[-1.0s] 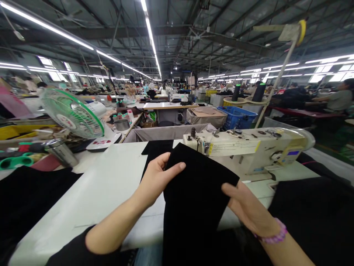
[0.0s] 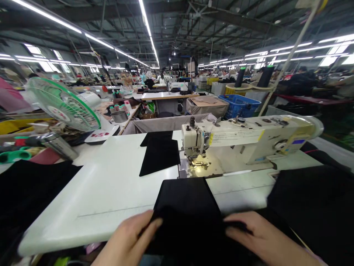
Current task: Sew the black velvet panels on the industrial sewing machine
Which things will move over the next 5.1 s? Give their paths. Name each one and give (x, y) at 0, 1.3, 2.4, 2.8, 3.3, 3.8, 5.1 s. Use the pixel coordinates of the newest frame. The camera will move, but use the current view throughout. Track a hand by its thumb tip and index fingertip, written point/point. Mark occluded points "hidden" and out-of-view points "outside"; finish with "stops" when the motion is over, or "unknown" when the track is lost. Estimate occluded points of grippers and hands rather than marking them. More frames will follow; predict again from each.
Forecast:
black velvet panel: (187, 218) (186, 199) (175, 198) (181, 188) (192, 182) (160, 194) (177, 190)
left hand: (163, 210)/(161, 222) (164, 183)/(163, 190) (157, 169)/(157, 171) (157, 168)/(151, 171) (160, 173)/(149, 174) (153, 149)/(153, 148) (187, 160)/(187, 157)

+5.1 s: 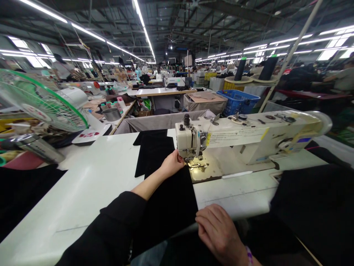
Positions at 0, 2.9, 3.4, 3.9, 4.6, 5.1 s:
black velvet panel: (169, 203) (149, 163) stops
black velvet panel: hidden outside outside outside (209, 212) (195, 217)
right hand: (205, 222)/(195, 223) (299, 219)/(296, 217) (288, 211)/(288, 219) outside (243, 170)/(245, 171) unknown

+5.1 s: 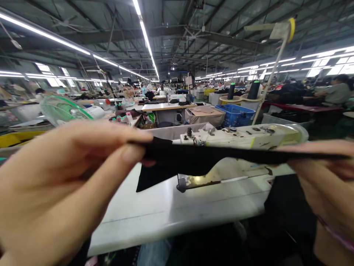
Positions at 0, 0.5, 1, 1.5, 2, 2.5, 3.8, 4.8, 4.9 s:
black velvet panel: (198, 206) (191, 214) (188, 208) (187, 212) (190, 221) (198, 209) (193, 201) (164, 198) (164, 209)

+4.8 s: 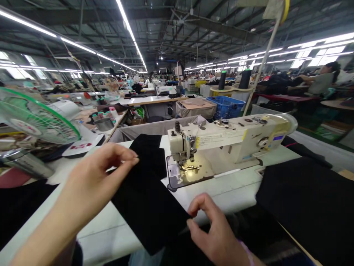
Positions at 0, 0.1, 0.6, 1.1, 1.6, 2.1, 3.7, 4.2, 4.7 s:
black velvet panel: (150, 207) (149, 220) (163, 217) (163, 209) (163, 210) (161, 189) (152, 157) (147, 144) (147, 144)
black velvet panel: hidden hidden hidden hidden hidden hidden (276, 186) (276, 186) (321, 202)
right hand: (194, 219)/(194, 214) (190, 237)/(188, 234) (200, 233)/(192, 231) (198, 221)/(190, 222) (198, 222)/(188, 222) (192, 205)/(185, 208) unknown

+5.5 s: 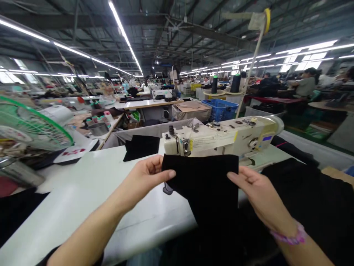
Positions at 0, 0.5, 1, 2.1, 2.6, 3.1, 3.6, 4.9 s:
black velvet panel: (207, 192) (190, 210) (174, 226) (176, 218) (174, 221) (175, 219) (175, 220) (155, 223)

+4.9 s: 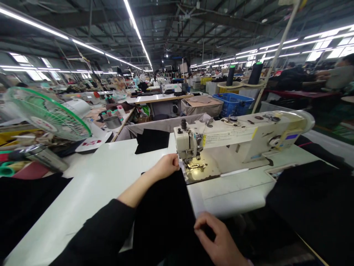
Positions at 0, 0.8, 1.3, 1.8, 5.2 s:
black velvet panel: (165, 214) (170, 198) (168, 188) (166, 172) (152, 159)
left hand: (177, 168)/(174, 166) (184, 165)/(180, 164) (190, 199)/(192, 200) (186, 195)/(192, 190) unknown
right hand: (200, 230)/(198, 232) (205, 217)/(196, 218) (205, 218)/(195, 217) (196, 191)/(191, 191) (212, 233)/(206, 234)

